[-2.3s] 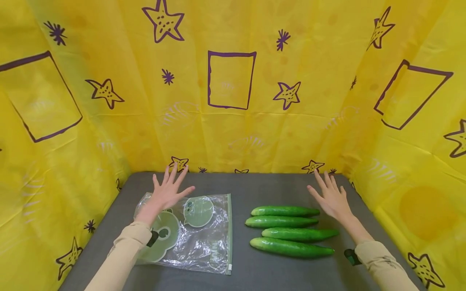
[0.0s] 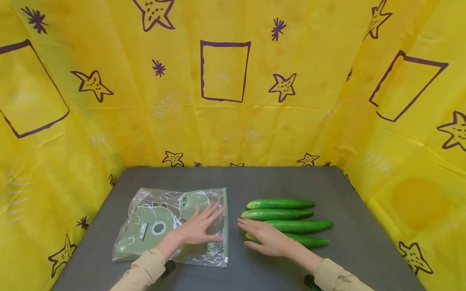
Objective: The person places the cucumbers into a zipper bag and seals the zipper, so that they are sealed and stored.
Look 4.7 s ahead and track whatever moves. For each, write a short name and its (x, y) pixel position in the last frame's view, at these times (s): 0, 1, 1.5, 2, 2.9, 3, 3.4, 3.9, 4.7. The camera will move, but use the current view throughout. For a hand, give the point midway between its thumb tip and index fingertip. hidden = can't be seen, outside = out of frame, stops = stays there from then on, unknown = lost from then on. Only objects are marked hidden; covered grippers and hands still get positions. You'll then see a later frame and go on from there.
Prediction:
left hand: (221, 224) (221, 236) (220, 239) (220, 239) (214, 234) (213, 233) (209, 231) (206, 230) (203, 226)
right hand: (238, 235) (227, 247) (224, 251) stops

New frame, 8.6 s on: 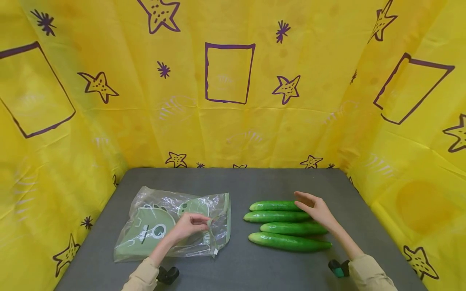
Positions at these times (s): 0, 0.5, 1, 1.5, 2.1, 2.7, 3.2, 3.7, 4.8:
right hand: (294, 199) (310, 194) (316, 201) (314, 206) (312, 208) (314, 209) (316, 207) stops

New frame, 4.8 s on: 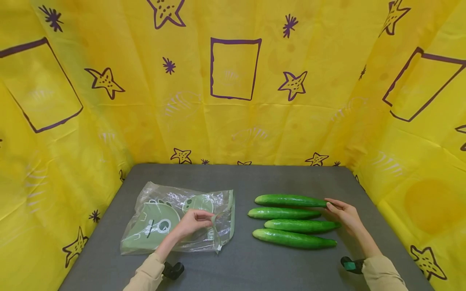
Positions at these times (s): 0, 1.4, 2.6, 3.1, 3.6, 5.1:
green cucumber: (291, 200) (272, 203) (255, 217) (246, 220) (239, 223) (216, 228)
right hand: (324, 203) (305, 200) (287, 207) (278, 212) (271, 218) (241, 226)

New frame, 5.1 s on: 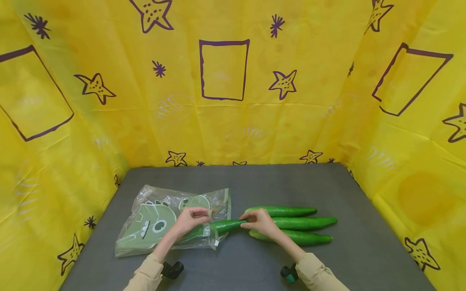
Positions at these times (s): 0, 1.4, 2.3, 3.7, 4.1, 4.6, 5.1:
green cucumber: (212, 229) (193, 234) stops
right hand: (237, 225) (215, 234) (218, 230) (242, 223) (251, 217) (264, 209) (282, 195)

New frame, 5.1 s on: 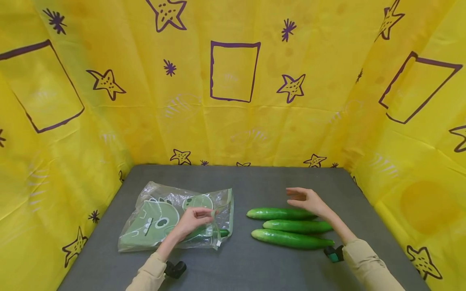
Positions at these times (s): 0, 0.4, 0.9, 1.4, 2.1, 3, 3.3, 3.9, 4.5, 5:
green cucumber: (283, 213) (283, 213) (283, 213) (283, 213) (283, 213) (284, 212) (284, 211) (285, 209) (279, 202) (270, 205)
right hand: (286, 197) (301, 196) (311, 206) (312, 216) (309, 216) (310, 211) (312, 210) (312, 209) (309, 204) (299, 205)

